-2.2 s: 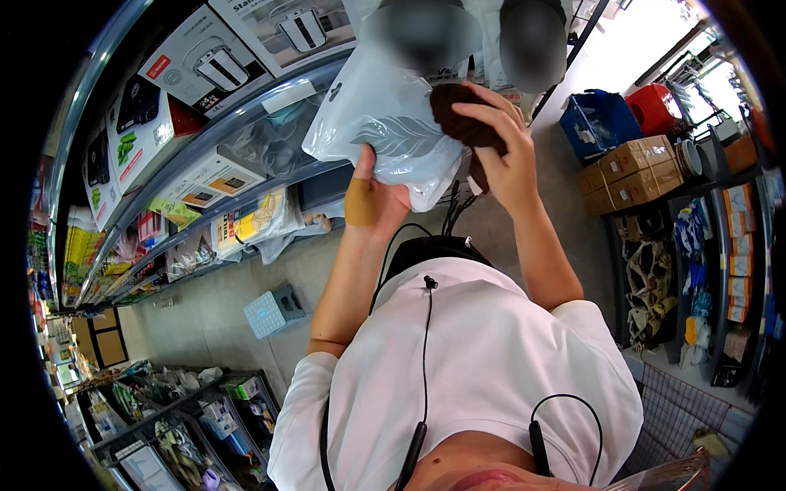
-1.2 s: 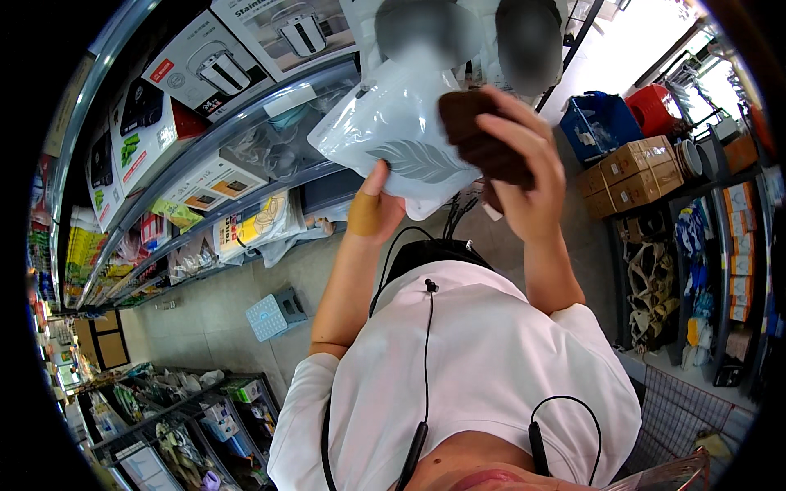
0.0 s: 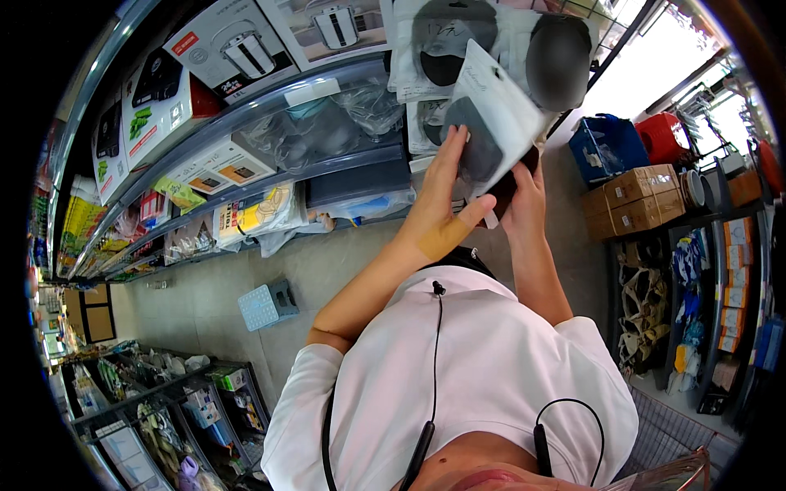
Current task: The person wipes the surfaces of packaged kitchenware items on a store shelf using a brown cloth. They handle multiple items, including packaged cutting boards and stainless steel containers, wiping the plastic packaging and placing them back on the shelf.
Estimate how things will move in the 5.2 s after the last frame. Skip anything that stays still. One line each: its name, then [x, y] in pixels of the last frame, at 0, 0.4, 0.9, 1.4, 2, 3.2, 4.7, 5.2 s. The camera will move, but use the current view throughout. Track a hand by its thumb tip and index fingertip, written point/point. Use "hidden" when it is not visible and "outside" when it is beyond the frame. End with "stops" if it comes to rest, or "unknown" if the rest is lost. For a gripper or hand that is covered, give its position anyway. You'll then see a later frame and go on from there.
brown cloth: [510, 184] [504, 209] [516, 219] hidden hidden hidden [494, 184] [507, 182]
white feather-print mask packet: [491, 123] [493, 135] [498, 143] [488, 150] [480, 153] [475, 158] [354, 157] [366, 153]
left hand: [486, 198]/[466, 139] [486, 213]/[491, 165] [477, 214]/[484, 174] [432, 179]/[424, 152] [424, 176]/[430, 163] [430, 189]/[431, 171] [364, 174]/[400, 167] [369, 169]/[399, 161]
right hand: [514, 155]/[515, 130] [553, 153]/[507, 130] [530, 171]/[505, 144] [525, 170]/[503, 148] [524, 156]/[500, 145] [518, 161]/[498, 146] [520, 164]/[504, 159] [536, 164]/[517, 159]

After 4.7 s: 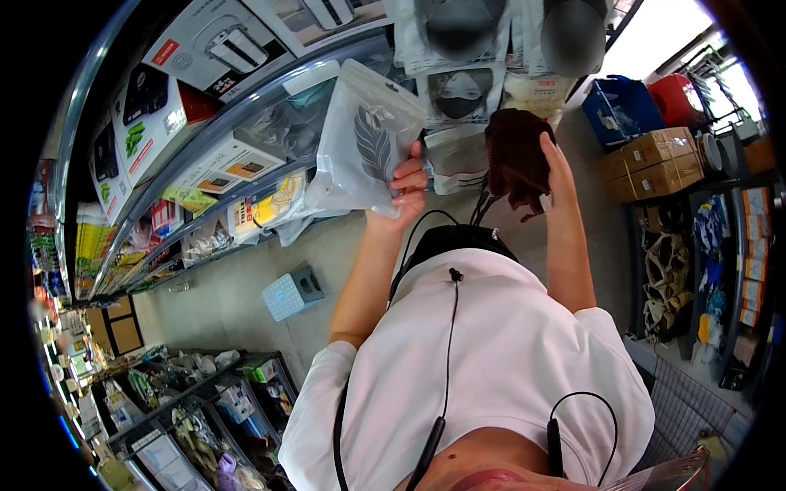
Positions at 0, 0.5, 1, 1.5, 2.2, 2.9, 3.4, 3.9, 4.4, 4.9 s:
brown cloth: [517, 157] [530, 154] [551, 154] [550, 152] [549, 153] [562, 161] [554, 161] [558, 160] [597, 172] [590, 176]
white feather-print mask packet: [366, 140] [379, 134] [410, 134] [417, 133] [392, 112] [436, 76] [446, 90] [444, 51] [420, 114] [417, 163]
left hand: [379, 157]/[417, 147] [383, 151]/[415, 140] [390, 158]/[388, 143] [397, 159]/[394, 143] [404, 124]/[437, 112] [453, 101]/[494, 106] [424, 104]/[432, 95] [409, 81]/[412, 81] [393, 142]/[396, 145] [398, 188]/[401, 191]
right hand: [542, 135]/[525, 129] [560, 134]/[539, 129] [581, 137]/[558, 131] [579, 134]/[559, 129] [580, 135]/[561, 130] [594, 146]/[571, 138] [581, 144]/[564, 137] [584, 143]/[567, 133] [627, 163]/[608, 154] [614, 161]/[599, 156]

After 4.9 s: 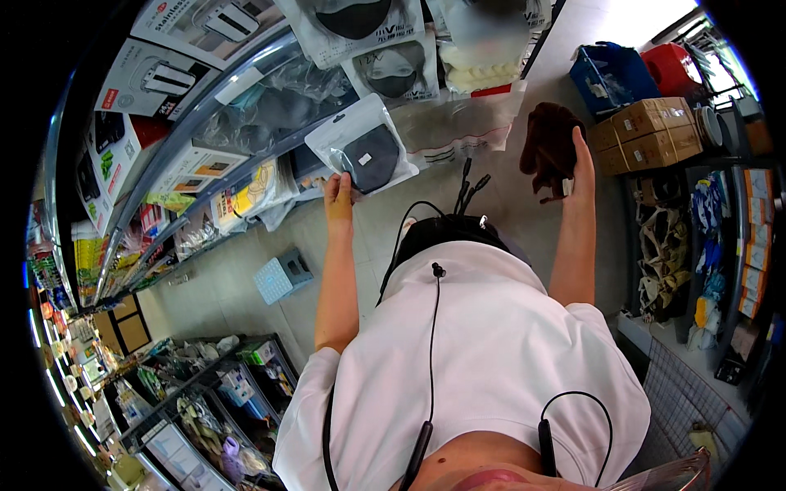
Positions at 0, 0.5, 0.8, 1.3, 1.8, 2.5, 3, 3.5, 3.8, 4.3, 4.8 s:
brown cloth: [550, 147] [551, 151] [545, 160] [531, 163] [525, 175] [515, 171] [514, 174] [511, 180] [523, 170] [532, 141] [530, 128]
white feather-print mask packet: [362, 147] [371, 174] [364, 167] [353, 157] [343, 151] [345, 145] [381, 134] [389, 126] [391, 122] [420, 104] [495, 97]
left hand: [344, 175]/[349, 177] [357, 198]/[362, 201] [349, 189]/[354, 194] [339, 179]/[344, 184] [331, 172]/[337, 174] [330, 168]/[336, 168] [357, 151]/[363, 150] [361, 144]/[367, 143] [365, 141]/[371, 142] [394, 134]/[395, 129] [447, 125]/[431, 104]
right hand: [577, 130]/[562, 124] [574, 132]/[562, 131] [570, 139]/[555, 134] [557, 144]/[545, 139] [548, 153]/[548, 154] [536, 151]/[534, 151] [538, 157]/[532, 154] [536, 163]/[537, 155] [550, 154]/[547, 148] [532, 124]/[533, 94] [529, 102]/[525, 95]

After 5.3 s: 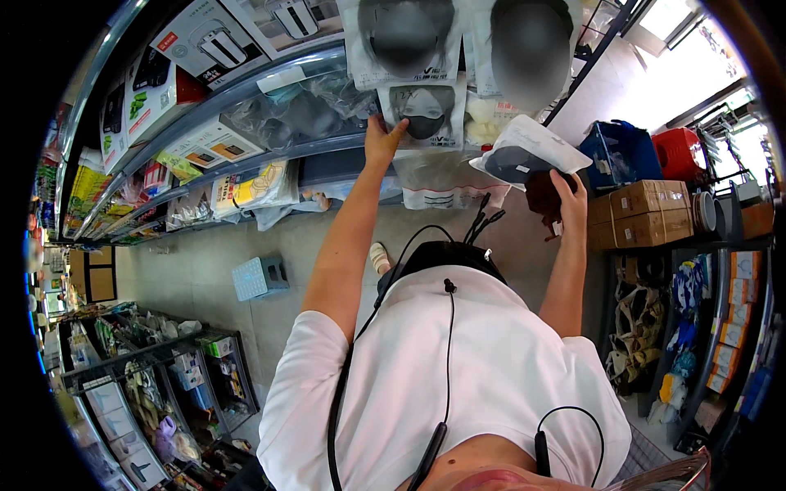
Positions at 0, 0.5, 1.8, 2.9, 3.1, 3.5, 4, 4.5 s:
brown cloth: [545, 198] [544, 193] [553, 197] [510, 195] [469, 200] [398, 223] [384, 209] [388, 221]
white feather-print mask packet: [528, 155] [525, 151] [541, 158] [484, 167] [441, 181] [382, 196] [376, 180] [369, 166]
gray face-print mask packet: [424, 113] [418, 127] [413, 117] [368, 210] [345, 226] [313, 231] [307, 226] [322, 211]
left hand: [407, 122]/[385, 117] [390, 127]/[394, 128] [386, 119]/[388, 115] [343, 215]/[344, 210] [323, 235]/[325, 228] [294, 244]/[298, 237] [289, 238]/[295, 234] [303, 220]/[309, 217]
right hand: [554, 172]/[554, 166] [554, 168]/[553, 162] [566, 174]/[565, 169] [509, 172]/[509, 173] [463, 181]/[466, 183] [400, 199]/[399, 206] [395, 191]/[390, 194] [386, 202]/[382, 201]

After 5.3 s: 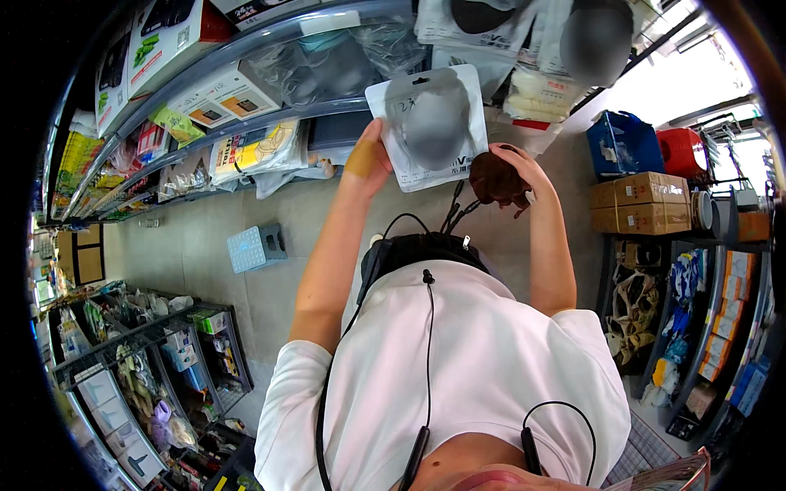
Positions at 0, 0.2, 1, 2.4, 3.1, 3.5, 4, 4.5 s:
brown cloth: [496, 178] [514, 179] [483, 113] [467, 119] [478, 91] [496, 123] [493, 105] [478, 84]
gray face-print mask packet: [431, 126] [449, 126] [479, 119] [478, 158] [465, 146] [452, 160] [442, 141] [420, 102]
left hand: [378, 121]/[395, 115] [386, 118]/[423, 111] [414, 106]/[467, 99] [423, 110]/[455, 103] [422, 110]/[448, 105] [409, 100]/[440, 96] [413, 133]/[430, 129] [395, 111]/[416, 103]
right hand: [495, 144]/[487, 148] [514, 143]/[503, 148] [469, 139]/[468, 114] [459, 120]/[457, 96] [479, 91]/[474, 74] [492, 120]/[481, 102] [484, 98]/[493, 78] [472, 108]/[481, 73]

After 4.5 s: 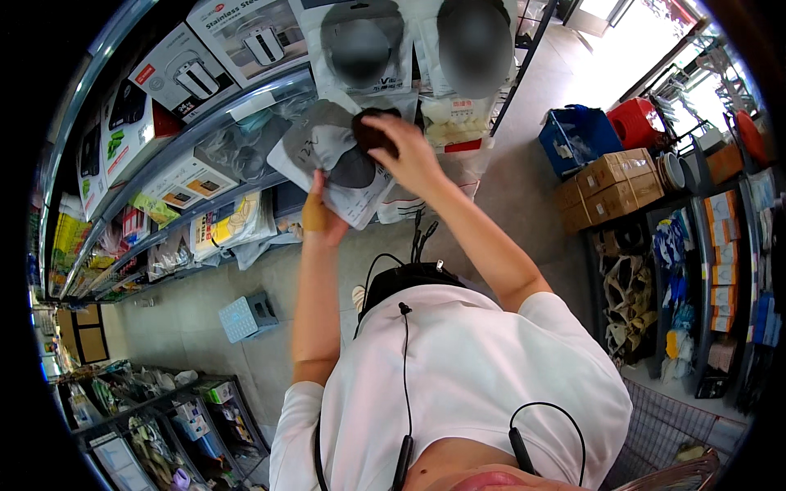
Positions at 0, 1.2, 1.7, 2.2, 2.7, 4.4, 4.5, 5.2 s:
brown cloth: [375, 130] [402, 141] [435, 173] [442, 162] [411, 163] [409, 177] [412, 180] [455, 236]
gray face-print mask packet: [335, 160] [343, 166] [359, 159] [354, 160] [365, 170] [335, 221] [329, 230] [304, 204]
left hand: [315, 173]/[334, 161] [317, 174]/[343, 162] [320, 164]/[344, 154] [315, 166]/[334, 158] [339, 168]/[358, 162] [319, 231]/[332, 225] [317, 236]/[328, 232] [306, 208]/[301, 201]
right hand: [376, 153]/[374, 120] [406, 133]/[408, 117] [420, 164]/[410, 144] [428, 147]/[430, 135] [404, 170]/[407, 152] [402, 181]/[395, 164] [407, 184]/[401, 167] [450, 231]/[453, 222]

